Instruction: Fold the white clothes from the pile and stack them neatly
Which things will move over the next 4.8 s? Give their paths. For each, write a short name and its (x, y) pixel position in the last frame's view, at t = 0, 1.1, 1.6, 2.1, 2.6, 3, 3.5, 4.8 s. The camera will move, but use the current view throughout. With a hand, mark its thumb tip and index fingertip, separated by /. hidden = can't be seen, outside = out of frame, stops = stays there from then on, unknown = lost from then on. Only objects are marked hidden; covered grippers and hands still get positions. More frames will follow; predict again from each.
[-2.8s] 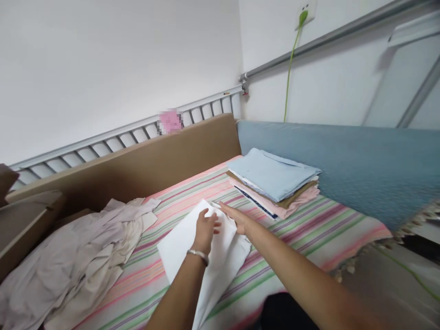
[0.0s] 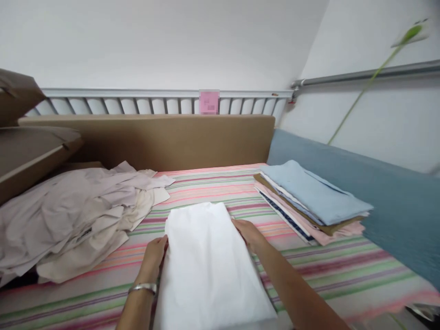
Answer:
folded white garment: (206, 266) (208, 264) (207, 260) (208, 261) (208, 263) (206, 263) (209, 259) (194, 177)
left hand: (170, 234)/(172, 243) (168, 230)/(169, 236) (167, 228)/(168, 233) (168, 231)/(168, 238) (169, 231)/(167, 231) (211, 257)/(201, 235) (207, 257)/(200, 238) (127, 208)/(126, 202)
right hand: (230, 219)/(228, 227) (234, 212)/(232, 221) (234, 211)/(234, 217) (233, 212)/(231, 218) (238, 215)/(236, 215) (212, 234)/(211, 220) (219, 228)/(219, 215) (256, 187)/(250, 182)

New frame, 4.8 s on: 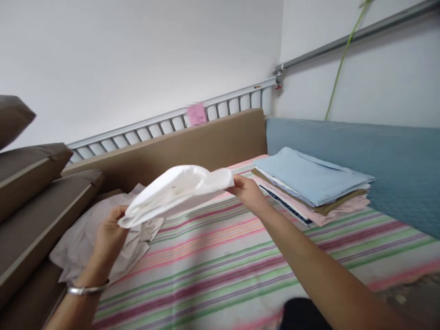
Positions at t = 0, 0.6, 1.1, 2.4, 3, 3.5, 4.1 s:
folded white garment: (177, 192) (204, 268) (203, 270) (204, 263) (207, 261) (204, 257) (207, 262)
left hand: (135, 225)/(134, 220) outside/(161, 320) (153, 326)/(157, 314) (246, 291)/(238, 275) (227, 254)/(228, 251) (234, 259)/(239, 256) (247, 276)/(252, 271)
right hand: (226, 190)/(223, 187) (258, 275)/(247, 264) (265, 298)/(259, 289) (251, 262)/(246, 256) (246, 260)/(240, 246) (236, 258)/(228, 252) (259, 277)/(251, 272)

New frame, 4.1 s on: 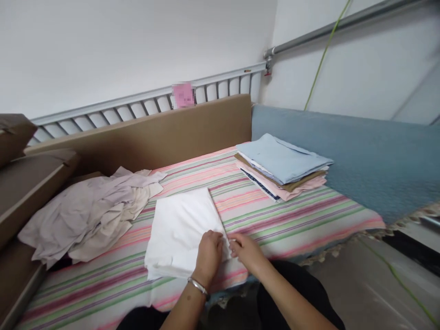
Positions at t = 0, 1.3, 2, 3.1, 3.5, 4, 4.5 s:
left hand: (218, 241)/(224, 237) (155, 249)/(155, 256) (158, 255)/(164, 248) unknown
right hand: (228, 241)/(223, 238) (213, 221)/(212, 218) (155, 203)/(162, 200) (182, 223)/(181, 212) (192, 221)/(191, 210) (201, 226)/(200, 213) (201, 224)/(201, 212)

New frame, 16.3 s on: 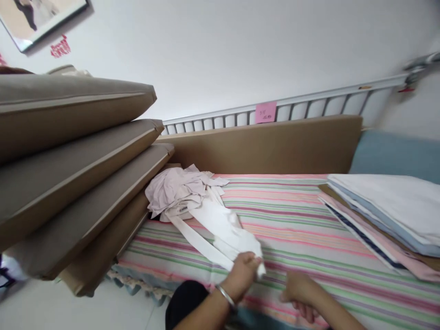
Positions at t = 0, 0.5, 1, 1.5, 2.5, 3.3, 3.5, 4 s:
off-white long-sleeved shirt: (223, 229) (260, 268) (288, 242) (232, 259) (229, 258) (228, 259) (228, 257) (228, 261)
left hand: (261, 254)/(256, 267) outside (266, 219)/(274, 227) (180, 252)/(184, 250) unknown

